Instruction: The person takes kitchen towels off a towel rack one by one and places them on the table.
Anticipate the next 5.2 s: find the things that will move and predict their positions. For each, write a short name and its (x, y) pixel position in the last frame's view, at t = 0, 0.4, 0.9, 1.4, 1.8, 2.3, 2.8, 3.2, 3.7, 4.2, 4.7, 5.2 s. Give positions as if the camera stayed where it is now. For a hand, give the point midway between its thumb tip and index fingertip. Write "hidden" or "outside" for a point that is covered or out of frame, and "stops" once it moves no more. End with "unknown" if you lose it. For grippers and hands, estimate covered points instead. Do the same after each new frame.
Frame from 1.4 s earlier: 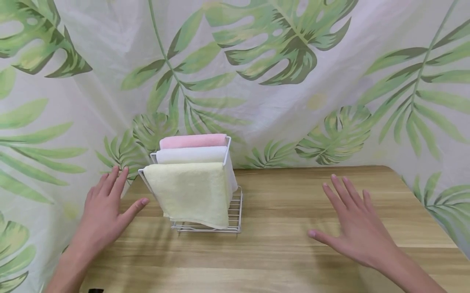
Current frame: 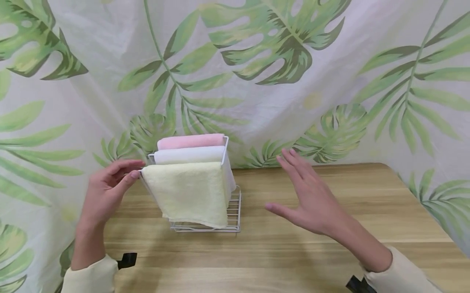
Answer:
yellow towel: (189, 193) (189, 193) (189, 193) (189, 193) (189, 193) (189, 193) (189, 190) (189, 188) (191, 188) (192, 188) (192, 189) (189, 183)
right hand: (262, 179) (242, 173) (207, 167) (181, 164) (174, 161) (167, 165) (170, 164) (171, 162) (176, 160) (176, 162) (174, 163) (171, 157)

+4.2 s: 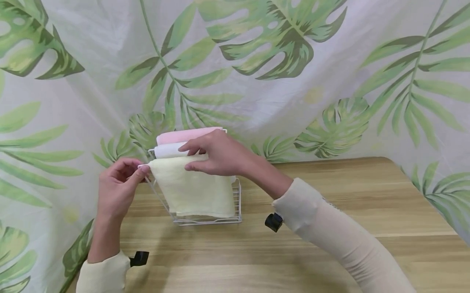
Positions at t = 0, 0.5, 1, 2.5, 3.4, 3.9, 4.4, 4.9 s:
yellow towel: (193, 187) (193, 188) (190, 182) (188, 197) (215, 235) (234, 232) (254, 236) (266, 245)
right hand: (176, 161) (175, 162) (171, 155) (177, 186) (197, 205) (218, 204) (236, 211) (247, 218)

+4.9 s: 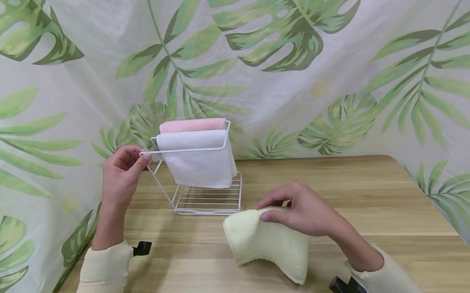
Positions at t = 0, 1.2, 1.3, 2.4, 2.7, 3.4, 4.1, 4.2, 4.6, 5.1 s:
yellow towel: (268, 242) (274, 227) (275, 222) (272, 213) (270, 211) stops
right hand: (250, 214) (260, 194) (261, 191) (257, 180) (255, 179) (255, 181) (255, 182) (255, 182) (255, 181) (248, 159)

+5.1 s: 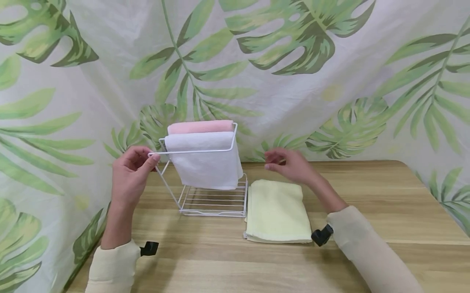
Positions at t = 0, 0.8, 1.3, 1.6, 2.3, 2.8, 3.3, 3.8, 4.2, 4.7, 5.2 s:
right hand: (256, 161) (230, 133) (216, 132) (211, 131) (201, 135) (193, 134) (189, 135) (191, 140) (192, 142) (192, 139) (191, 132)

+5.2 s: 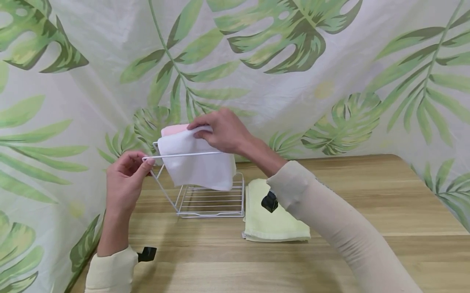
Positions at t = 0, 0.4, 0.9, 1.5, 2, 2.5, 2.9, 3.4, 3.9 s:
white towel: (198, 159) (191, 153) (185, 153) (185, 153) (195, 160) (204, 166) (208, 168) (218, 170) (235, 179)
right hand: (184, 134) (181, 133) (182, 144) (189, 155) (198, 173) (216, 183) (222, 185) (233, 186) (250, 182)

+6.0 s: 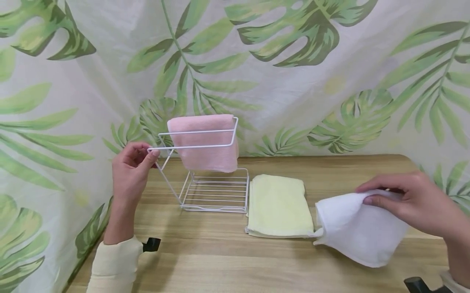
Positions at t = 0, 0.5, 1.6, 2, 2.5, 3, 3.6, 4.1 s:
white towel: (361, 227) (351, 215) (343, 207) (341, 206) (339, 205) stops
right hand: (350, 196) (340, 185) (328, 171) (324, 171) (321, 172) (319, 177) stops

